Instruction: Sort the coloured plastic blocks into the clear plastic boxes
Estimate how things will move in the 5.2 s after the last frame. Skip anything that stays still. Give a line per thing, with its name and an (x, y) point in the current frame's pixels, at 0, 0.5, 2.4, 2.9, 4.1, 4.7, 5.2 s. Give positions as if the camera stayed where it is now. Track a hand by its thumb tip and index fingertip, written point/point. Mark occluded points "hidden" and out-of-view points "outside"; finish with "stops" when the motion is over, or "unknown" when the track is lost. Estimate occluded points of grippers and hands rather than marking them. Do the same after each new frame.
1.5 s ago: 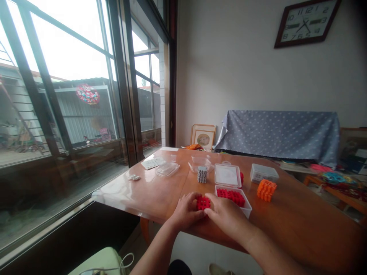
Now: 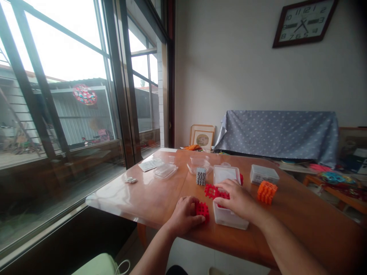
red plastic waffle block: (212, 192) (222, 196) hidden hidden hidden hidden hidden
red plastic waffle block: (201, 208) (201, 208) (202, 198) (226, 192) (233, 196) hidden hidden
left hand: (204, 220)/(199, 204) (204, 220)/(199, 204) (204, 206)/(199, 193) (232, 201)/(228, 186) (237, 200)/(234, 192) (201, 200)/(198, 194) (205, 220)/(201, 202)
right hand: (216, 200)/(214, 188) (229, 202)/(225, 189) (253, 191)/(249, 189) (254, 196)/(249, 195) (251, 197)/(246, 200) stops

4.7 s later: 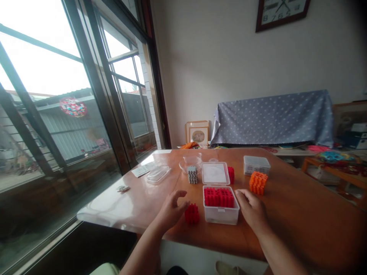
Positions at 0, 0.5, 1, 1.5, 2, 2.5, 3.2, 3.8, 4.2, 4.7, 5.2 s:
red plastic waffle block: (192, 209) (190, 210) (187, 203) (206, 186) (227, 200) (230, 205) hidden hidden hidden hidden hidden
left hand: (188, 202)/(186, 195) (192, 222)/(189, 204) (188, 208)/(184, 197) (205, 186)/(204, 176) (222, 204)/(226, 201) (227, 208)/(231, 211) (216, 192)/(217, 195) (225, 209)/(232, 216) (226, 207)/(233, 213) (228, 215)/(235, 211) (218, 199)/(221, 198)

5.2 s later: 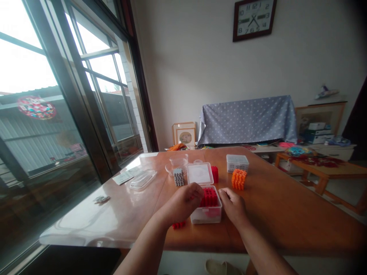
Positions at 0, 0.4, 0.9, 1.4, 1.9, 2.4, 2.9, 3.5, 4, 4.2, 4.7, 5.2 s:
red plastic waffle block: (179, 224) (179, 224) (174, 216) (170, 203) (195, 196) (201, 201) (208, 205) (222, 206) hidden hidden hidden hidden
left hand: (201, 201)/(204, 200) (175, 211)/(178, 207) (174, 226)/(175, 214) (169, 206)/(171, 197) (196, 193)/(197, 187) (201, 201)/(206, 200) (206, 205)/(210, 208) (212, 212)/(215, 211) unknown
right hand: (221, 191)/(219, 197) (221, 193)/(219, 197) (220, 192)/(219, 197) (221, 192)/(220, 199) (222, 194)/(223, 202) (219, 193)/(220, 202) (220, 194)/(222, 203) (222, 195)/(222, 203) (221, 196)/(220, 203) (221, 201)/(219, 204) (224, 208)/(222, 210) (224, 207)/(223, 211)

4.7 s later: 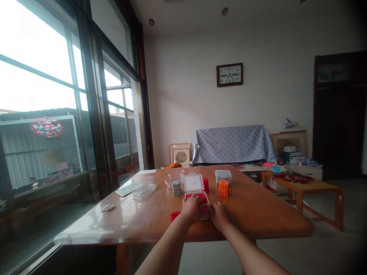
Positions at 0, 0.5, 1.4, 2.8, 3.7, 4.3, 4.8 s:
red plastic waffle block: (175, 214) (175, 214) (175, 214) (172, 198) (189, 195) (189, 195) hidden
left hand: (202, 206)/(203, 206) (201, 206)/(201, 205) (178, 202)/(180, 200) (170, 202)/(171, 200) (189, 200)/(191, 198) (186, 200)/(189, 199) (188, 203)/(191, 206)

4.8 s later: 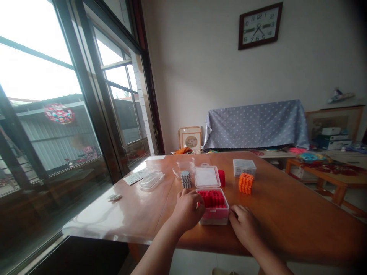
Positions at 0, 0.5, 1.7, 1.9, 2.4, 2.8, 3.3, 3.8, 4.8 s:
red plastic waffle block: hidden hidden (176, 208) (183, 196) (198, 202) (200, 202) hidden hidden hidden
left hand: (200, 206)/(203, 211) (199, 207)/(204, 210) (180, 206)/(180, 203) (189, 196)/(188, 193) (199, 204)/(204, 201) (200, 204)/(204, 202) (201, 207)/(206, 206) (199, 209)/(205, 209) (185, 226)/(183, 218)

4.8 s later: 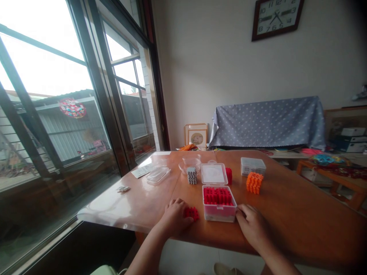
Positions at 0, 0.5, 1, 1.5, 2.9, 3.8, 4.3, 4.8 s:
red plastic waffle block: (192, 214) (191, 199) (209, 192) (208, 195) hidden hidden hidden hidden
left hand: (191, 220)/(189, 213) (188, 199)/(186, 199) (205, 191)/(207, 191) (205, 198)/(209, 198) (212, 213)/(199, 193) (211, 211)/(205, 193) stops
right hand: (238, 210)/(236, 215) (238, 209)/(236, 215) (239, 208)/(236, 214) (238, 208)/(236, 214) (245, 200)/(239, 202) (229, 166)/(224, 169) (235, 175)/(227, 175) (227, 200)/(225, 189)

